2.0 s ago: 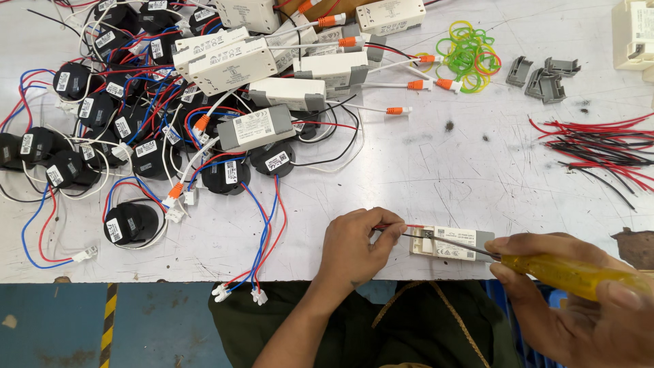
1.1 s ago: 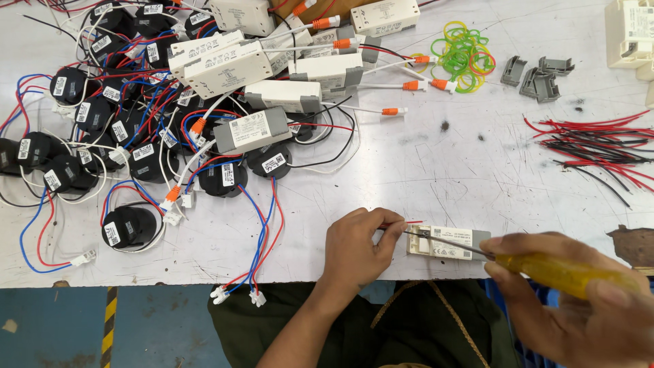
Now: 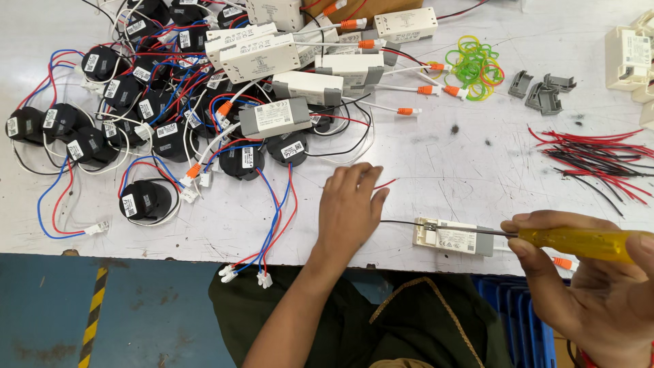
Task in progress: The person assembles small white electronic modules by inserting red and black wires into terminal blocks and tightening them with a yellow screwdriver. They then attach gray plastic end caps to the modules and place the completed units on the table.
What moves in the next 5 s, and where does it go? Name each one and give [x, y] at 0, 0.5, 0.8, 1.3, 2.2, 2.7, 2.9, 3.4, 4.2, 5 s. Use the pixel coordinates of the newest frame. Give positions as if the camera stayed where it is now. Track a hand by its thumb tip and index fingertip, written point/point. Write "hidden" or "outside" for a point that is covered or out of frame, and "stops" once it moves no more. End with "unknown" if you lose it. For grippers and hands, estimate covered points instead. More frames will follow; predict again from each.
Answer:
yellow screwdriver: [547, 238] [529, 239] [519, 242] [516, 238] [511, 234] [524, 246] [519, 246] [521, 244] [522, 240] [471, 247]
short black wire: [388, 221] [388, 221] [388, 221] [388, 221] [388, 221] [383, 227] [402, 228] [382, 214] [388, 205] hidden
short red wire: [374, 188] [400, 203] [404, 223] [410, 223] [391, 220] [391, 220] [391, 220] [397, 217] [396, 208] hidden
left hand: [386, 190]/[379, 169] [411, 205]/[408, 200] [414, 227]/[414, 224] [415, 229]/[412, 225] [388, 237]/[376, 211] [399, 240]/[396, 227] [398, 235]/[398, 230] [409, 239]/[408, 232] [415, 235]/[413, 228] [381, 209]/[372, 205]
right hand: [522, 247]/[628, 220] [508, 244]/[591, 224] [496, 245]/[576, 242] [490, 239]/[568, 232] [495, 234]/[579, 213] [511, 246]/[609, 227] [506, 247]/[594, 225] [502, 247]/[584, 232] [497, 243]/[569, 226] [408, 257]/[427, 214]

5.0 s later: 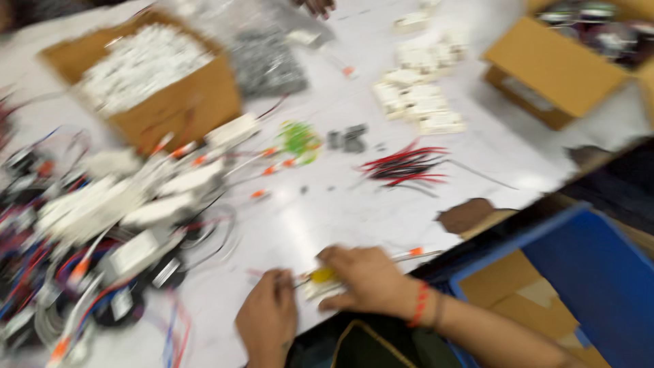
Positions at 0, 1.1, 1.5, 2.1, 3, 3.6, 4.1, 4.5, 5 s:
yellow screwdriver: [342, 272] [389, 231] [401, 229] stops
white module with orange connector: [327, 283] [327, 283] [328, 281] [334, 270] [334, 270] [336, 269] [338, 268] [337, 271] [329, 273]
short black wire: hidden [292, 281] [294, 280] [298, 279] [310, 272] hidden hidden hidden hidden
short red wire: hidden [293, 277] [296, 277] [299, 277] [310, 269] hidden hidden hidden hidden
gray plastic end cap: [354, 144] [354, 144] [354, 144] [354, 144] [319, 245] [318, 281] stops
left hand: [288, 274]/[282, 275] [291, 286]/[285, 277] [285, 289]/[282, 283] [301, 284]/[297, 279] [312, 275]/[310, 271] [312, 276]/[310, 270] [315, 276]/[313, 272] [314, 278]/[312, 274] [311, 284]/[310, 276]
right hand: [322, 306]/[320, 260] [342, 223]/[345, 216] [318, 304]/[312, 272] [374, 220]/[368, 202] [341, 246]/[334, 238] [340, 283]/[321, 268] [336, 286]/[324, 265] [335, 287]/[324, 270] [283, 260]/[269, 209]

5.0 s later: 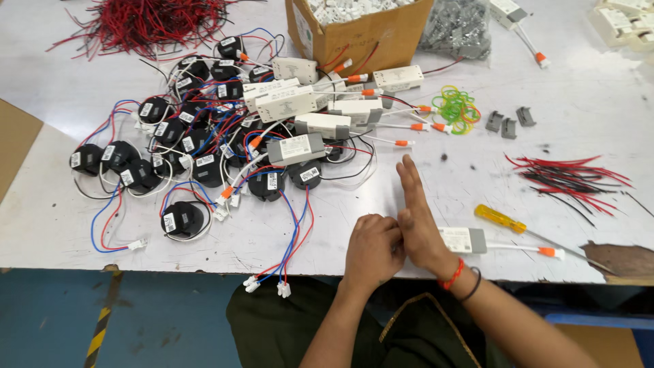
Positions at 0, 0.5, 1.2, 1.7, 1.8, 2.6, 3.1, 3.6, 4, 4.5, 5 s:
white module with orange connector: [454, 240] [447, 239] [436, 248] [437, 245] [437, 246] [432, 252] [454, 268] [472, 298] [312, 121] [285, 65] [285, 65]
short black wire: hidden hidden [367, 230] [392, 242] [392, 245] [394, 251] [426, 275] [468, 314] hidden hidden hidden
short red wire: hidden hidden hidden [396, 242] [395, 245] [397, 251] [430, 273] [471, 311] hidden hidden hidden
gray plastic end cap: [429, 239] [429, 236] [412, 247] [421, 249] [423, 250] [419, 255] [450, 280] [480, 317] [286, 110] hidden hidden
left hand: [406, 245]/[407, 238] [417, 259]/[425, 231] [423, 256]/[416, 228] [422, 263]/[421, 231] [420, 262]/[417, 231] [416, 261]/[413, 242] [457, 292]/[439, 262] [484, 321]/[472, 297] [281, 122]/[280, 116] [340, 156]/[318, 140] [424, 179]/[409, 188]
right hand: [409, 210]/[405, 161] [435, 251]/[432, 223] [438, 256]/[429, 231] [432, 258]/[440, 226] [429, 257]/[439, 227] [426, 259]/[428, 237] [471, 274]/[451, 250] [510, 268]/[479, 284] [513, 210]/[489, 213] [478, 226]/[469, 232] [528, 48]/[547, 48]

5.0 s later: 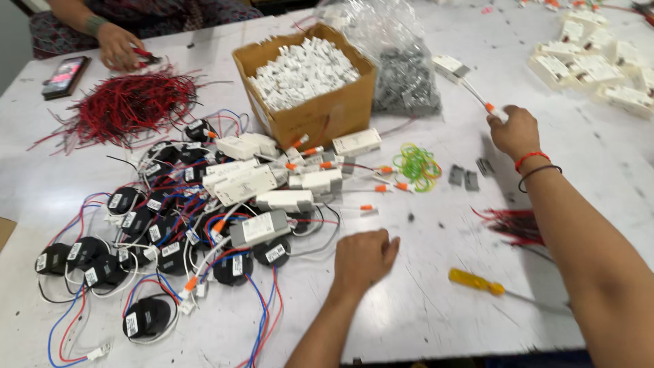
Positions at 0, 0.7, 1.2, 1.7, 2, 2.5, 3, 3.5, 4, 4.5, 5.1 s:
yellow screwdriver: [516, 295] [516, 295] [516, 295] [516, 295] [516, 295] [516, 295] [516, 295] [516, 295] [516, 295] [499, 264] [512, 268]
white module with orange connector: [450, 67] [511, 112] [385, 272] [406, 263] [429, 284] [429, 287] stops
short black wire: hidden hidden hidden hidden hidden [588, 217] [522, 240] [450, 264] [372, 291] [313, 283] [318, 282]
short red wire: hidden hidden hidden hidden hidden hidden hidden [518, 180] [387, 273] [347, 265] [385, 288]
left hand: [399, 241]/[385, 251] [403, 239]/[386, 245] [367, 252]/[360, 222] [405, 296]/[387, 259] [415, 300]/[415, 275] [415, 306]/[412, 278] [417, 305]/[412, 278] [414, 291]/[403, 265] [385, 281]/[383, 268] [356, 269]/[356, 261] [396, 289]/[394, 284]
right hand: [478, 104]/[497, 100] [582, 35]/[567, 42] [403, 366]/[411, 364] [534, 285]/[536, 277] [514, 235]/[517, 233] [554, 196]/[551, 184] [530, 204]/[528, 206] [529, 188]/[525, 181] [401, 291]/[393, 278] [482, 263]/[484, 246] [533, 262]/[546, 235]

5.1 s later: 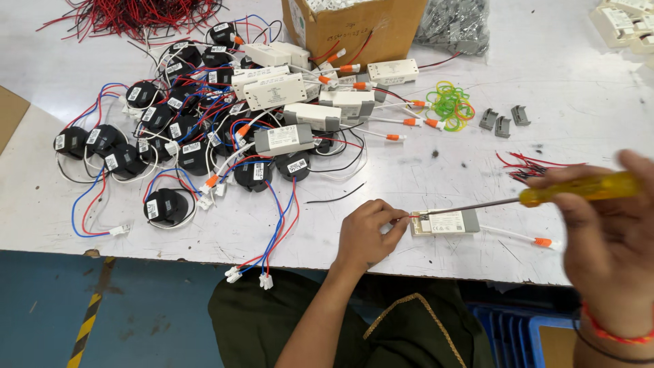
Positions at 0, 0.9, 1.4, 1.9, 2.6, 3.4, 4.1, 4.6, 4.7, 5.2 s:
yellow screwdriver: [542, 195] [481, 191] [481, 190] [482, 193] [492, 190] [497, 197] [488, 199] [484, 194] stops
short black wire: [337, 198] [337, 198] [337, 198] [345, 195] [399, 217] [403, 218] [403, 219] [404, 220] [404, 220] [397, 217]
short red wire: [396, 217] [396, 219] [385, 205] [370, 207] stops
left hand: [406, 220]/[404, 216] [408, 222]/[406, 219] [388, 202]/[387, 201] [354, 192]/[347, 190] [405, 220]/[405, 217] [407, 224]/[406, 220] [407, 225]/[406, 222] [407, 228]/[406, 224] [408, 228]/[408, 225] [397, 220]/[401, 213]
right hand: [560, 195]/[584, 168] [493, 184]/[514, 146] [491, 185]/[515, 147] [488, 184]/[510, 148] [500, 183]/[530, 143] [499, 205]/[529, 166] [495, 211]/[527, 168] [484, 201]/[516, 169] [484, 200]/[518, 169] [482, 203]/[512, 166]

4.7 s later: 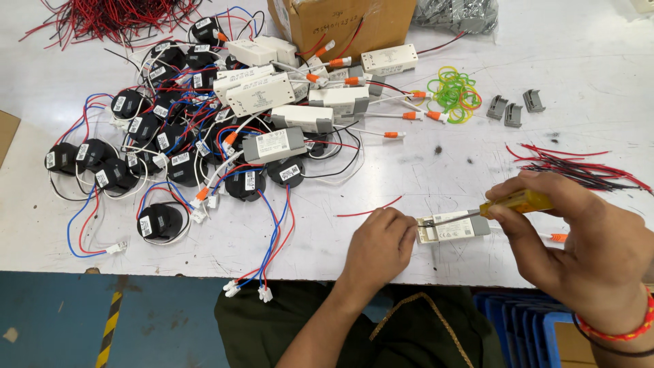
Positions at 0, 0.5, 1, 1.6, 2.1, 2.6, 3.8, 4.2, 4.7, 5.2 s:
yellow screwdriver: [490, 210] [490, 210] [498, 210] [496, 214] [486, 211] [482, 213] [507, 211] [541, 204] [554, 210] [554, 210]
short black wire: [407, 226] [399, 223] [399, 223] [399, 223] hidden hidden [396, 219] [385, 210] [385, 210] [396, 212]
short red wire: [372, 211] [372, 211] [380, 200] [401, 216] [412, 219] [414, 218] [397, 216] [386, 209] [386, 209] [397, 209]
gray plastic end cap: [513, 116] [513, 116] [513, 116] [513, 116] [513, 116] [513, 116] [513, 116] [513, 116] [512, 111] [463, 176]
left hand: [413, 230]/[412, 226] [400, 221]/[405, 213] [387, 200]/[380, 198] [410, 218]/[409, 217] [413, 223]/[411, 221] [420, 221]/[417, 219] [398, 217]/[386, 219] [370, 194]/[367, 189] [366, 189]/[363, 189] [401, 214]/[396, 208]
right hand: [493, 207]/[531, 175] [490, 210]/[524, 172] [498, 202]/[537, 165] [495, 209]/[529, 179] [480, 213]/[502, 188] [471, 199]/[500, 166] [465, 202]/[469, 184] [481, 167]/[487, 154] [497, 115]/[508, 103] [469, 186]/[462, 169]

